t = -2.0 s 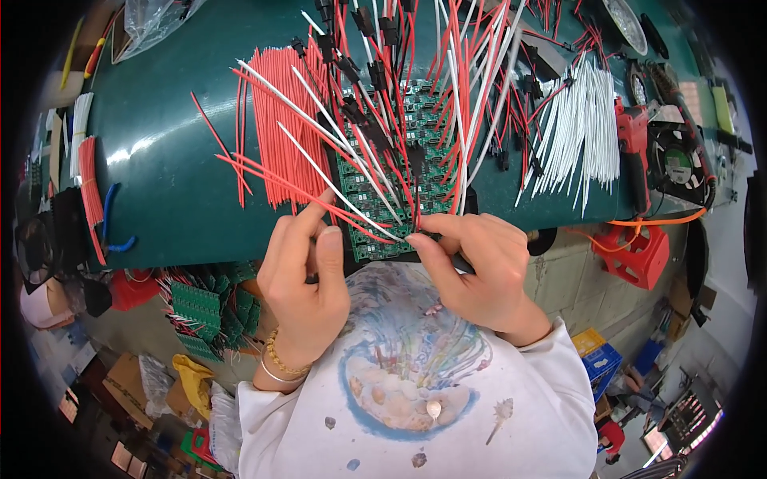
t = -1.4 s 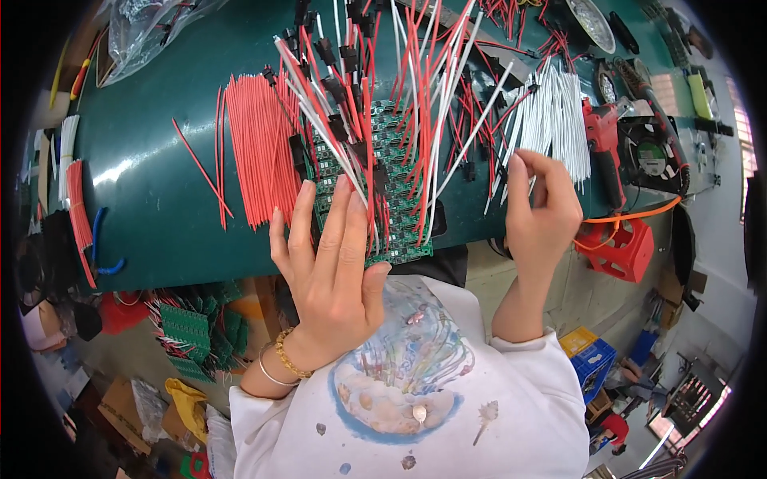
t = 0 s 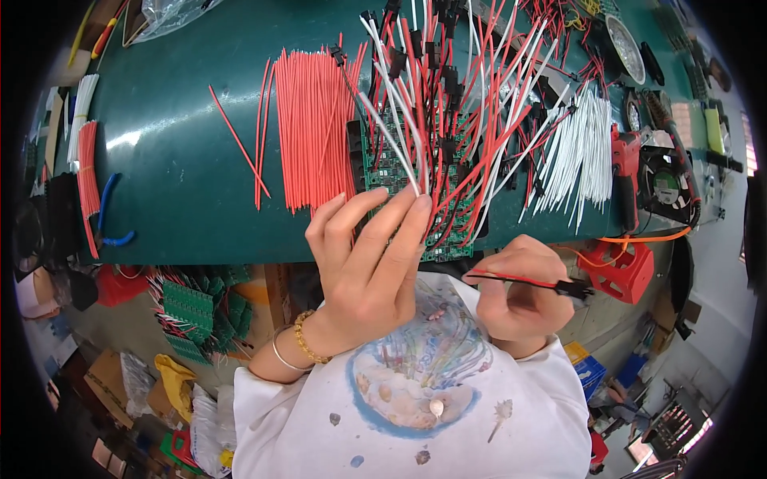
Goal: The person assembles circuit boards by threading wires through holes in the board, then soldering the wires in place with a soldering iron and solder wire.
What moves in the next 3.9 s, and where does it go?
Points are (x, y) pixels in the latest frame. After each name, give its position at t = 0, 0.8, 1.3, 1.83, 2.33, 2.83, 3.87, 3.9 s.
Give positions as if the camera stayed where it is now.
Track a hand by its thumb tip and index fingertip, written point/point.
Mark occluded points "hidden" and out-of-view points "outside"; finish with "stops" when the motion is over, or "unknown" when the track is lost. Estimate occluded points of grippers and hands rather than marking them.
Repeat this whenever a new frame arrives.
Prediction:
red-black wire with connector: (527, 281) (375, 301) (358, 254) (368, 214) (364, 142) (344, 139) (317, 182) (318, 182)
red-black wire with connector: hidden hidden hidden hidden hidden (495, 290) (459, 244) (460, 244)
left hand: (407, 243)/(415, 199) (360, 283)/(372, 270) (354, 249)/(362, 231) (363, 227)/(370, 206) (373, 188)/(360, 190) (375, 239)/(370, 221) (349, 188)/(348, 182) (349, 189)/(349, 183)
right hand: (475, 277)/(484, 268) (393, 258)/(395, 247) (400, 232)/(393, 212) (418, 232)/(410, 221) (542, 157)/(536, 148) (473, 289)/(490, 274) (445, 251)/(449, 240) (448, 246)/(458, 236)

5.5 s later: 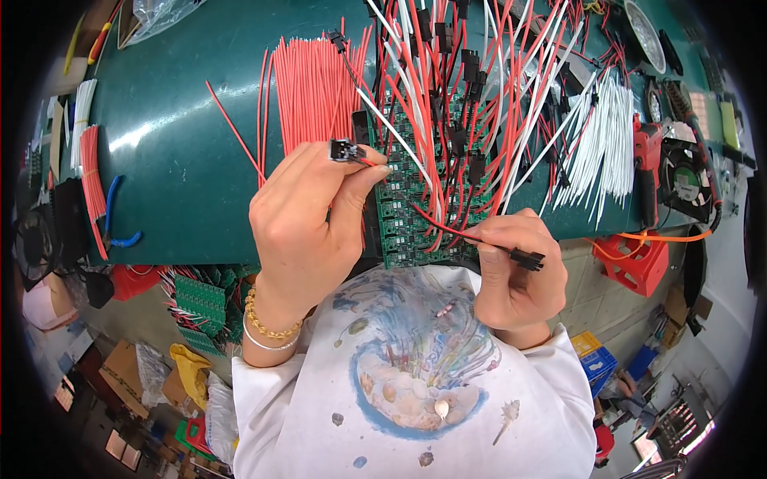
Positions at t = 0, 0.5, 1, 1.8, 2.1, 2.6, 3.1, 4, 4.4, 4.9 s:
red-black wire with connector: (363, 159) (383, 159) (382, 181) (399, 129) stops
red-black wire with connector: (477, 238) (476, 239) (477, 248) (480, 266) (463, 285) (432, 272) (423, 251) (419, 238) (374, 159) (385, 133)
left hand: (372, 166)/(361, 162) (369, 166)/(367, 152) (350, 172)/(380, 160) (410, 271)/(406, 248) (409, 279)/(405, 267) (373, 254)/(379, 240) (377, 238)/(374, 229) (379, 234)/(376, 225) (381, 206)/(366, 206) (356, 221)/(348, 227)

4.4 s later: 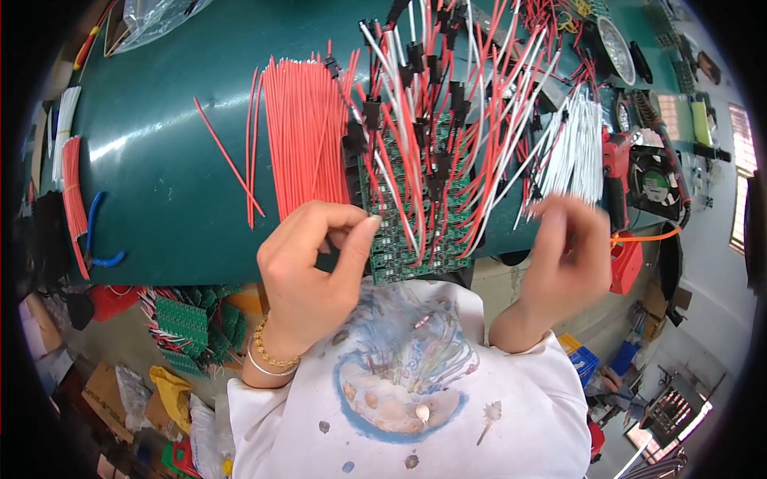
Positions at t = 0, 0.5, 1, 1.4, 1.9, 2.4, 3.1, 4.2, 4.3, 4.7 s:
red-black wire with connector: (363, 180) (373, 155) (373, 155) (373, 155) (373, 155) (373, 155) (373, 155) hidden hidden hidden
red-black wire with connector: hidden hidden (483, 325) (419, 329) (418, 298) (410, 287) (398, 189) stops
left hand: (372, 224)/(358, 225) (348, 239)/(342, 245) (420, 320)/(434, 310) (382, 319)/(392, 306) (363, 280)/(378, 264) (366, 272)/(375, 262) (354, 247)/(340, 247) (365, 293)/(374, 284) stops
right hand: (527, 210)/(530, 198) (561, 172)/(560, 181) (473, 331)/(484, 316) (399, 327)/(414, 315) (414, 280)/(423, 271) (412, 271)/(420, 264) (521, 166)/(528, 171) (405, 281)/(401, 266) stops

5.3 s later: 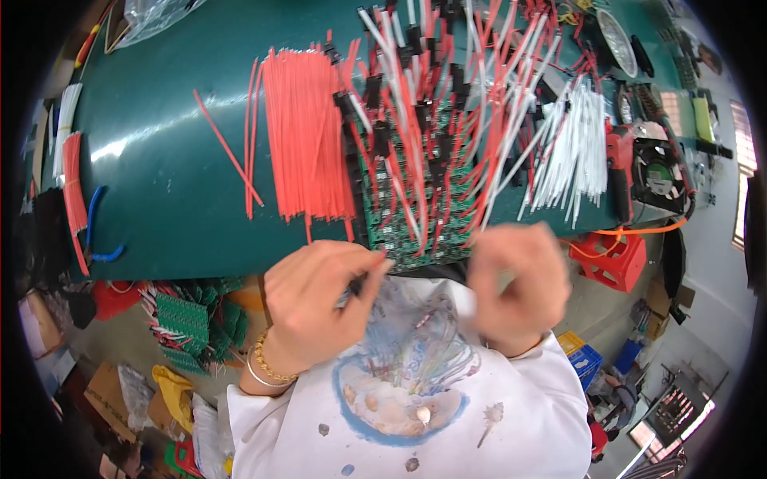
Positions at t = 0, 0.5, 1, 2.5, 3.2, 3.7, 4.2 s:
red-black wire with connector: (366, 273) (346, 206) stops
red-black wire with connector: hidden hidden (528, 269) (423, 310) (407, 312) (398, 318) (354, 233)
left hand: (380, 263)/(373, 257) (352, 245)/(342, 249) (452, 312)/(474, 299) (375, 295)/(384, 288) (379, 291)/(385, 283) (374, 288)/(383, 284) (372, 260)/(360, 258)
right hand: (477, 244)/(480, 227) (521, 133)/(531, 134) (534, 280)/(544, 279) (425, 303)/(420, 278) (423, 282)/(435, 270) (429, 262)/(429, 259) (423, 263)/(427, 259)

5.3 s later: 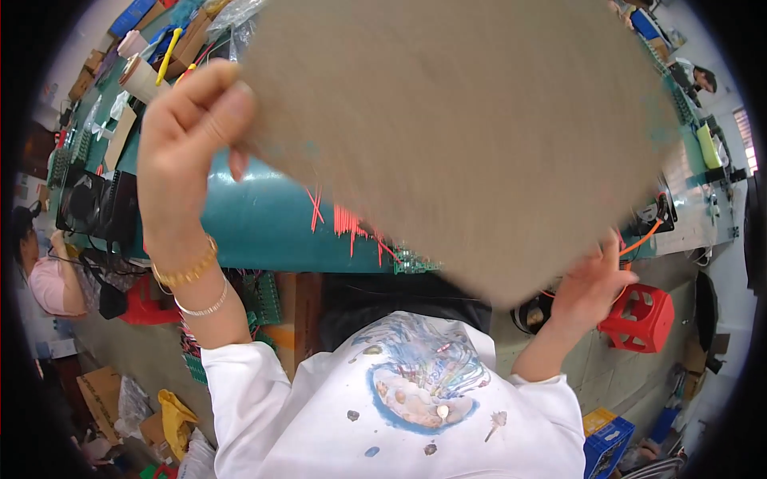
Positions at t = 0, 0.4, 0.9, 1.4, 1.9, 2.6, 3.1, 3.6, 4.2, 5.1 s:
green circuit board panel: (416, 261) hidden hidden hidden hidden hidden hidden hidden (404, 218) (410, 223)
brown cardboard sheet: (461, 126) (406, 265) (419, 216) (415, 225) (425, 212) (422, 210) (423, 210) (395, 194) (402, 233) (405, 234)
dark metal bar: (487, 117) (487, 117) (487, 117) (487, 117) (487, 117) (487, 117) (487, 117) (487, 117) (487, 117) (503, 106)
left hand: (251, 89)/(269, 85) (348, 292)/(320, 247) (381, 216)/(365, 201) (381, 203)/(374, 197) (393, 196)/(378, 190) (355, 174)/(408, 168) (353, 185)/(413, 172) (363, 263)/(377, 176) (458, 290)/(452, 215) unknown
right hand: (627, 268)/(593, 217) (502, 308)/(513, 295) (464, 251)/(497, 220) (400, 237)/(409, 182) (417, 227)/(426, 177) (430, 216)/(436, 170) (430, 221)/(436, 174) (380, 244)/(428, 149) (467, 269)/(455, 262) (458, 72)/(471, 68)

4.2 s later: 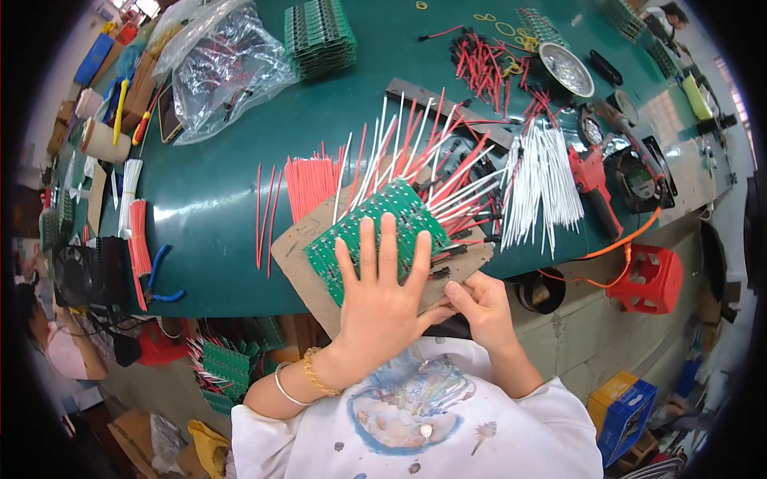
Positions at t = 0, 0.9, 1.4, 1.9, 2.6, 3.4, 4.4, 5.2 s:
dark metal bar: (449, 114) (472, 94) (475, 164) (462, 172) (468, 172) stops
soldering iron: (630, 138) (630, 138) (630, 138) (630, 138) (630, 138) (630, 138) (641, 142) (541, 294)
thin solder wire: hidden hidden hidden hidden (444, 335) (593, 441) (313, 303) (402, 293)
right hand: (449, 285)/(436, 277) (415, 66)/(430, 59) (476, 191)/(447, 167) (476, 222)/(457, 187) (449, 332)/(451, 328) (655, 357)/(652, 354) (630, 117)/(623, 114) (533, 296)/(552, 282)

